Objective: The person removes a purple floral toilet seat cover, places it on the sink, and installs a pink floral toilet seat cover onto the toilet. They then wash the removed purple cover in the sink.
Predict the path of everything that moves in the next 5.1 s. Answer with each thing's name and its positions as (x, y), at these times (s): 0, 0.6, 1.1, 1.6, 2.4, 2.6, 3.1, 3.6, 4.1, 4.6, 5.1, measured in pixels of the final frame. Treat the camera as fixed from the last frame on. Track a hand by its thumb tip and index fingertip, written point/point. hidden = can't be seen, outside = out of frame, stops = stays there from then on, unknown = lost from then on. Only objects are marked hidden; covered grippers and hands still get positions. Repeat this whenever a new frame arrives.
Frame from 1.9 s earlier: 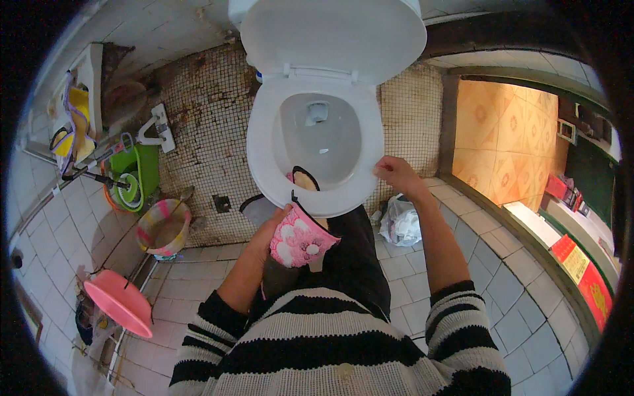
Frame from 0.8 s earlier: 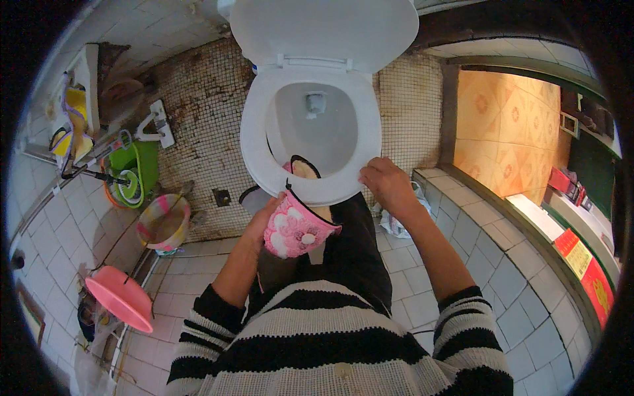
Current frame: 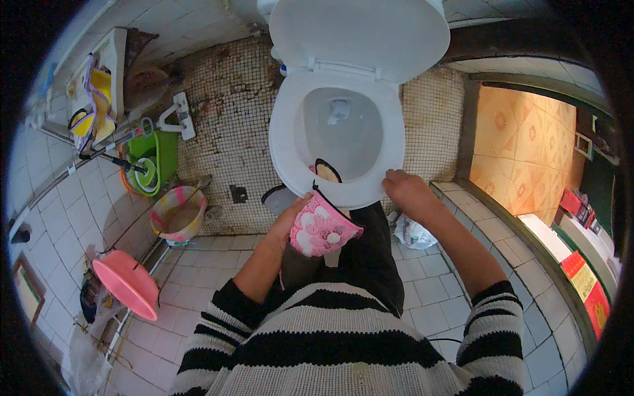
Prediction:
pink floral toilet seat cover: (320, 228) (321, 230) (323, 230) (324, 227) (339, 226) (339, 227) (342, 228) (338, 228) (338, 229) (336, 232) (338, 235)
white toilet seat ring: (338, 140) (338, 140) (341, 142) (340, 140) (348, 140) (349, 140) (351, 140) (349, 141) (345, 141) (350, 140) (350, 139)
left hand: (309, 201)/(323, 201) (308, 196)/(320, 198) (314, 194)/(326, 198) (318, 202)/(328, 199) (327, 195)/(340, 202) (328, 196)/(339, 203) (331, 198)/(342, 203) (327, 196)/(336, 201) (336, 227)/(341, 219) (325, 201)/(334, 206) (327, 204)/(335, 208)
right hand: (394, 192)/(392, 187) (387, 191)/(386, 187) (390, 187)/(394, 182) (395, 188)/(395, 183) (403, 171)/(405, 174) (407, 174)/(412, 169) (407, 173)/(411, 173) (423, 158)/(422, 159) (410, 164)/(407, 167) (430, 103)/(432, 102) (396, 86)/(398, 85)

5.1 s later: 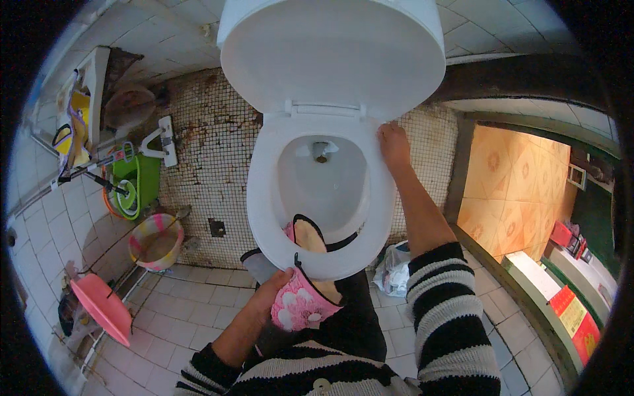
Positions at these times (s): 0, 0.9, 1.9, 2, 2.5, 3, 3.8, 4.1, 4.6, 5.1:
pink floral toilet seat cover: (301, 300) (305, 301) (302, 302) (302, 302) (303, 301) (309, 298) stops
right hand: (379, 132)/(382, 130) (378, 140)/(378, 139) (376, 140)/(377, 136) (379, 137)/(382, 134) (362, 132)/(362, 124) (283, 133)/(281, 130) (281, 128)/(282, 129) (279, 133)/(280, 132) (279, 124)/(283, 125) (276, 133)/(274, 130)

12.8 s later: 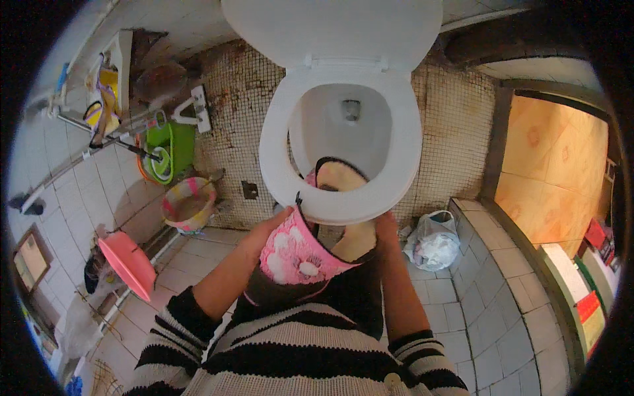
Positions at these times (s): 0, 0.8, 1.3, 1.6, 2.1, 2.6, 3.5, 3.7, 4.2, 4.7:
pink floral toilet seat cover: (302, 252) (308, 243) (228, 278) (117, 285) (79, 165) (68, 212) (206, 357) (282, 272) (300, 205) (166, 295)
left hand: (288, 209)/(305, 217) (302, 216)/(319, 206) (192, 232)/(217, 242) (70, 298)/(98, 275) unknown
right hand: (370, 209)/(371, 202) (382, 217)/(380, 212) (401, 181)/(381, 169) (403, 176)/(386, 168) (411, 175)/(387, 164) (407, 171)/(389, 159) (395, 184)/(379, 176) (397, 180)/(380, 166) (390, 185)/(381, 179) (343, 226)/(351, 152)

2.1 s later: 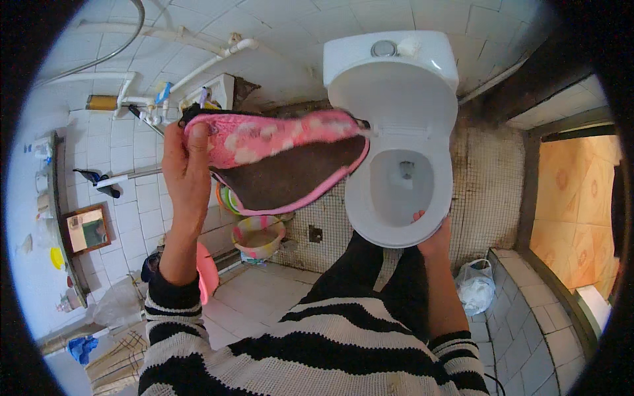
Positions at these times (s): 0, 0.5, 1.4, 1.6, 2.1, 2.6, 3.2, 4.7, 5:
pink floral toilet seat cover: (275, 158) (269, 176) (323, 267) (358, 258) (377, 210) (308, 234) (364, 196) (365, 257) (371, 272)
left hand: (199, 125)/(200, 133) (188, 132)/(194, 136) (313, 238)/(313, 243) (382, 223)/(387, 225) (393, 194)/(391, 200) (332, 213)/(327, 212) (323, 237)/(318, 209) (320, 191)/(310, 168) (362, 239)/(370, 203)
right hand: (448, 215)/(431, 207) (446, 213)/(434, 205) (438, 225)/(426, 220) (438, 220)/(427, 209) (434, 226)/(428, 222) (399, 223)/(404, 187) (369, 227)/(371, 214) (404, 313)/(395, 294) (399, 318)/(385, 299)

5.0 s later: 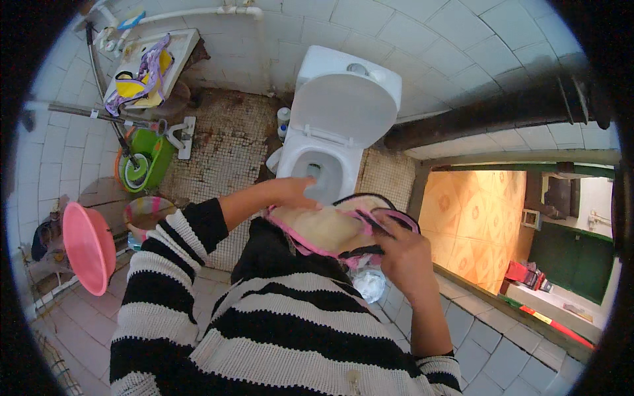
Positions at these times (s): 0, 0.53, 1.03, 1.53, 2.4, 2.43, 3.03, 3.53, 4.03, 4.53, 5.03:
pink floral toilet seat cover: (337, 230) (406, 205) (389, 216) (345, 185) (290, 211) (286, 211) (317, 184) (312, 182) (313, 179) (328, 174) (326, 177)
white toilet seat ring: (317, 176) (317, 176) (317, 176) (317, 176) (317, 176) (317, 176) (317, 176) (317, 176) (316, 183) (322, 184) (325, 189)
left hand: (316, 208)/(317, 182) (327, 216)/(331, 197) (308, 208)/(328, 177) (269, 151)/(271, 132) (270, 219)/(268, 218) (269, 219)/(268, 219) (326, 191)/(326, 189) (315, 189)/(315, 179) (321, 185)/(320, 180) (337, 178)/(336, 177) (339, 170)/(342, 179)
right hand: (389, 249)/(379, 234) (482, 230)/(481, 217) (466, 225)/(458, 210) (432, 198)/(425, 184) (294, 211)/(285, 209) (292, 210)/(283, 209) (333, 188)/(335, 186) (341, 208)/(343, 206) (351, 206)/(348, 209) (359, 203)/(357, 201) (362, 199)/(358, 197)

